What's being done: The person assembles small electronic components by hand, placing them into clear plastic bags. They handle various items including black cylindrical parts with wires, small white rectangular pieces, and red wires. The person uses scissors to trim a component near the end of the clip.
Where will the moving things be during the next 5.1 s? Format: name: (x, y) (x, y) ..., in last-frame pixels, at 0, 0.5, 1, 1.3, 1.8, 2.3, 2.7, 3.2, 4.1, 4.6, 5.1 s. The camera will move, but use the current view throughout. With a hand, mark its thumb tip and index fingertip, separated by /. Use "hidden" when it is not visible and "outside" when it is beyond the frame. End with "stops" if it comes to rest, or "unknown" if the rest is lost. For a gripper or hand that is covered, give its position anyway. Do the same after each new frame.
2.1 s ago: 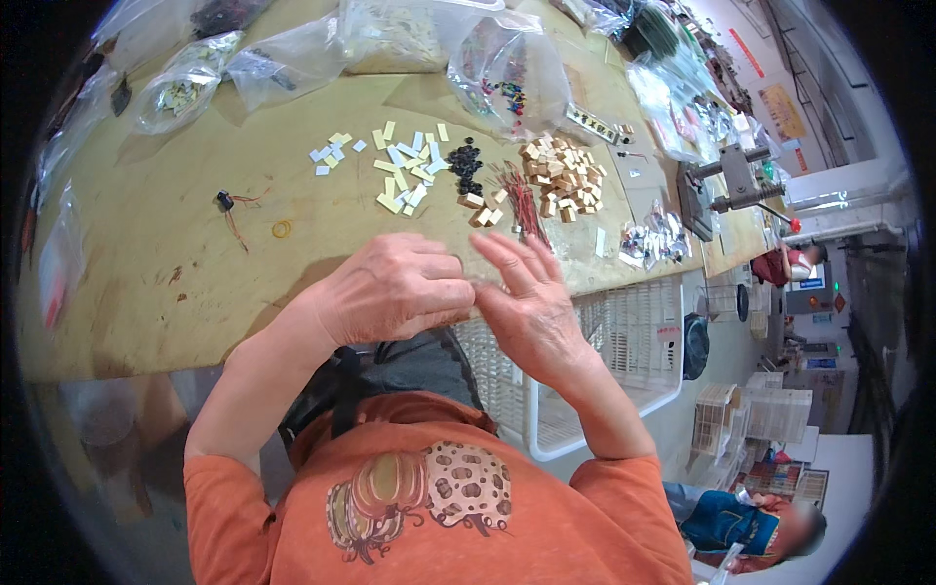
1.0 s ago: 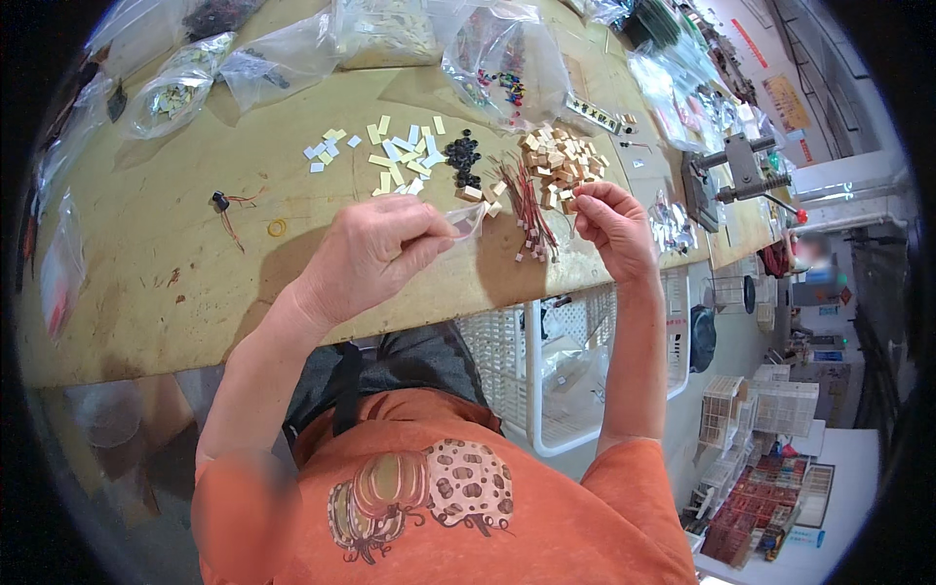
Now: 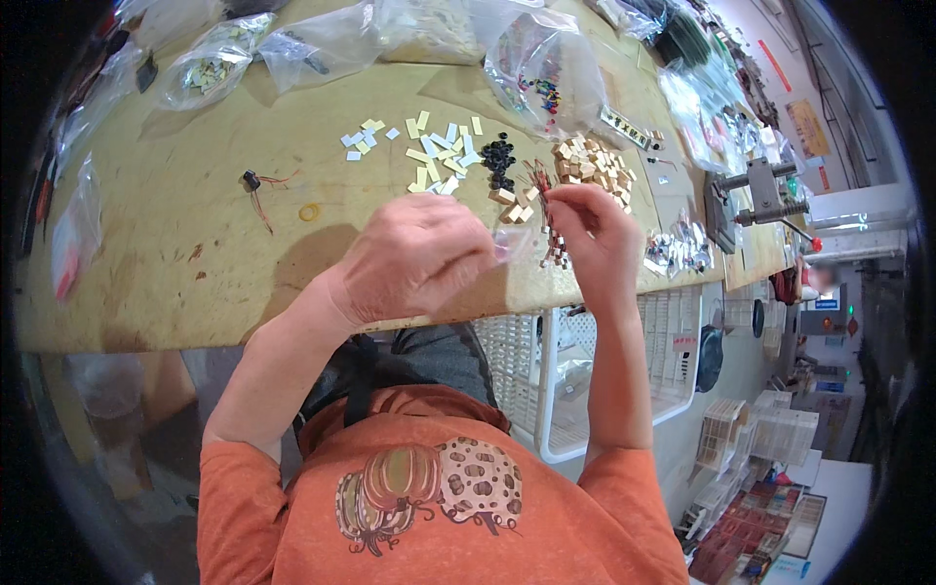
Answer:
small clear zip bag: (509, 246) (482, 205) (495, 213) (489, 227) (488, 233) (501, 230) (494, 216) (491, 223) (479, 296) (498, 291) (499, 301)
red wire with white connector: hidden (458, 165) (476, 186) hidden hidden hidden hidden hidden (497, 270) (509, 264) (514, 269)
small wooden block: hidden (527, 216) (543, 214) (514, 232) (502, 240) hidden hidden hidden (477, 311) (488, 301) (489, 309)
small black round part: hidden hidden hidden hidden hidden (513, 187) (514, 196) (500, 228) (492, 315) (500, 296) (501, 301)
left hand: (482, 252)/(476, 245) (467, 218)/(456, 215) (477, 232)/(469, 226) (479, 249)/(471, 239) (476, 259)/(472, 255) (478, 253)/(476, 239) (476, 237)/(470, 229) (479, 243)/(477, 232) (469, 320)/(475, 308) (414, 208)/(413, 196) (360, 205)/(359, 195)
right hand: (550, 209)/(549, 201) (545, 212)/(536, 197) (546, 221)/(547, 201) (521, 243)/(519, 215) (503, 249)/(499, 231) (528, 192)/(525, 179) (518, 196)/(524, 186) (506, 233)/(509, 219) (507, 279)/(508, 271) (518, 278)/(518, 272) (518, 292)/(519, 286)

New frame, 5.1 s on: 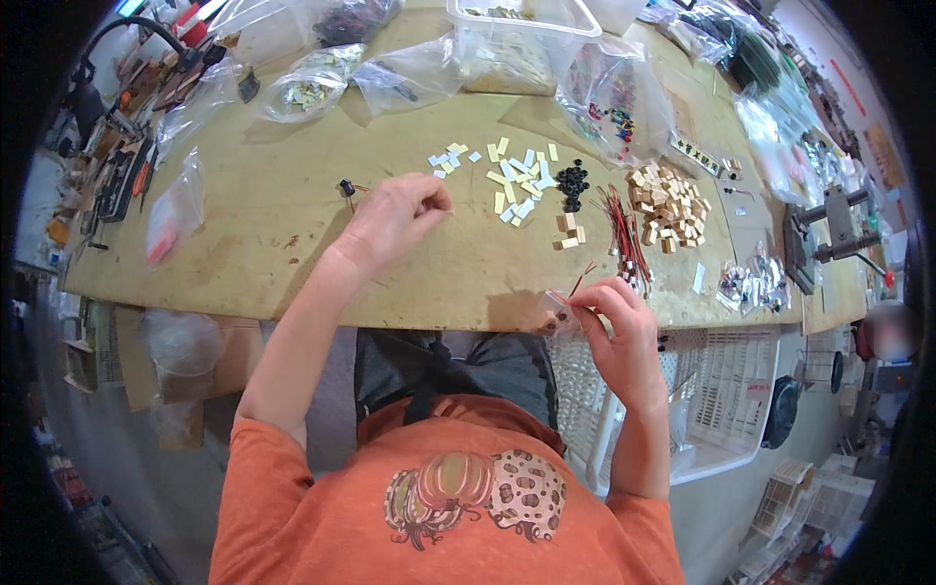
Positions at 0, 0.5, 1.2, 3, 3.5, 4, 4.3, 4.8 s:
small clear zip bag: (560, 316) (551, 314) (543, 305) (508, 278) (519, 283) (495, 275) (489, 276) (479, 277)
red wire with white connector: (576, 287) (571, 286) hidden (515, 256) (511, 257) (483, 241) (482, 244) (480, 251)
small wooden block: (550, 323) hidden hidden (504, 299) (514, 304) (490, 298) (484, 294) (475, 287)
small black round part: (562, 316) (552, 319) hidden (510, 285) hidden hidden hidden hidden
orange-handled scissors: (142, 175) (142, 175) (142, 175) (142, 175) (142, 175) (137, 193) (126, 212) (375, 306)
left hand: (442, 219)/(441, 211) (493, 206)/(490, 190) (475, 191)/(481, 188) (229, 170)/(227, 165) (142, 184)/(140, 189) (140, 203)/(137, 207) (139, 223)/(144, 226) (377, 339)/(362, 338)
right hand: (579, 310)/(580, 303) (570, 313)/(571, 304) (560, 302)/(561, 294) (523, 265)/(521, 260) (532, 254)/(518, 239) (502, 237)/(482, 226) (388, 283)/(365, 259) (368, 335)/(381, 292)

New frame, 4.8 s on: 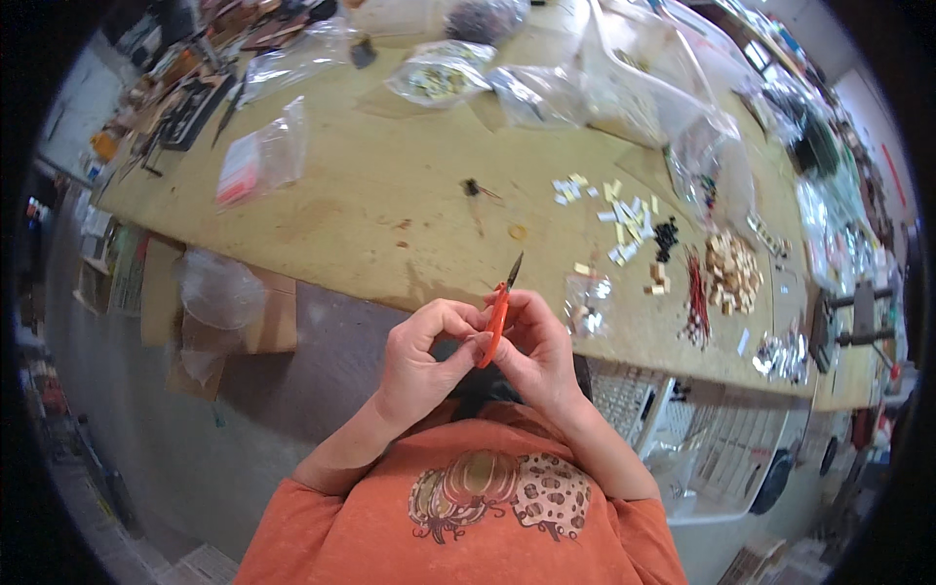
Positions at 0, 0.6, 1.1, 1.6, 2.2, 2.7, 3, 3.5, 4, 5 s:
yellow and white adhesive pad: hidden (497, 333) (511, 350) (498, 341) (499, 351) (514, 362) (509, 362) (502, 355) (492, 341) (490, 344)
orange-handled scissors: (499, 312) (549, 360) (553, 363) (518, 389) (518, 393) (552, 373) (546, 376) (543, 374) (516, 399) (513, 395)
left hand: (483, 342)/(469, 338) (485, 317)/(509, 324) (498, 346)/(502, 347) (489, 334)/(487, 338) (490, 343)/(487, 347) (499, 372)/(510, 372) (504, 371)/(499, 352) (497, 358)/(494, 355) (484, 342)/(484, 344) (485, 346)/(483, 349)
right hand: (476, 336)/(494, 297) (523, 362)/(528, 330) (518, 361)/(526, 334) (503, 382)/(489, 370) (488, 400)/(494, 368) (522, 364)/(524, 348) (514, 374)/(520, 351) (509, 373)/(516, 349) (485, 397)/(493, 384) (479, 394)/(489, 384)

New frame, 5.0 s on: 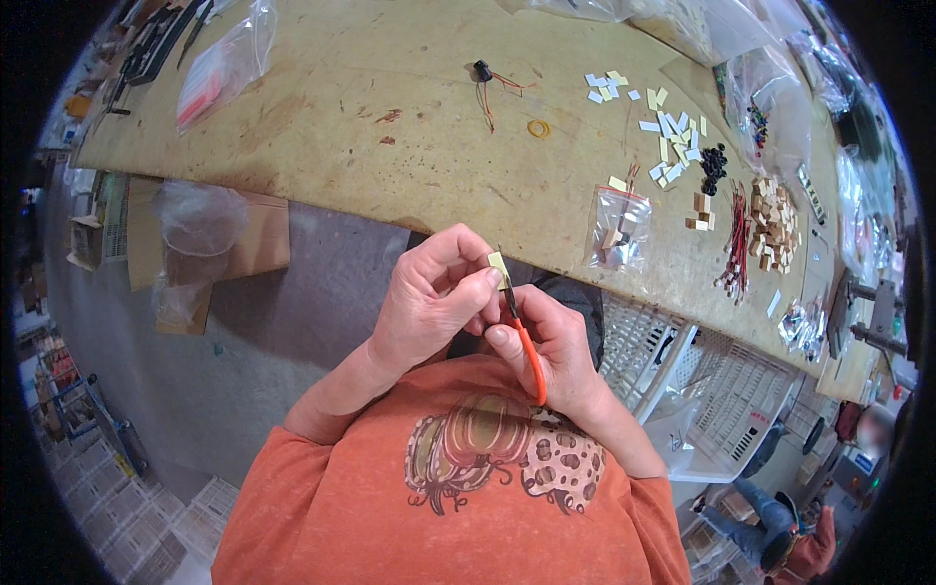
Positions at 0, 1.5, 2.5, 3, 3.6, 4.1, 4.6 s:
yellow and white adhesive pad: (499, 269) (495, 273) (458, 242) (370, 222) (454, 218) (588, 255) (598, 249)
orange-handled scissors: (524, 336) (522, 336) (532, 309) (398, 135) (412, 143) stops
left hand: (492, 272)/(489, 275) (485, 270)/(486, 276) (447, 245)/(444, 240) (365, 224)/(364, 221) (445, 217)/(446, 205) (566, 232)/(562, 246) (594, 261)/(606, 231)
right hand: (482, 332)/(495, 318) (477, 337)/(494, 315) (491, 291)/(517, 256) (404, 166)/(398, 142) (481, 238)/(497, 237) (602, 270)/(602, 269) (614, 263)/(604, 262)

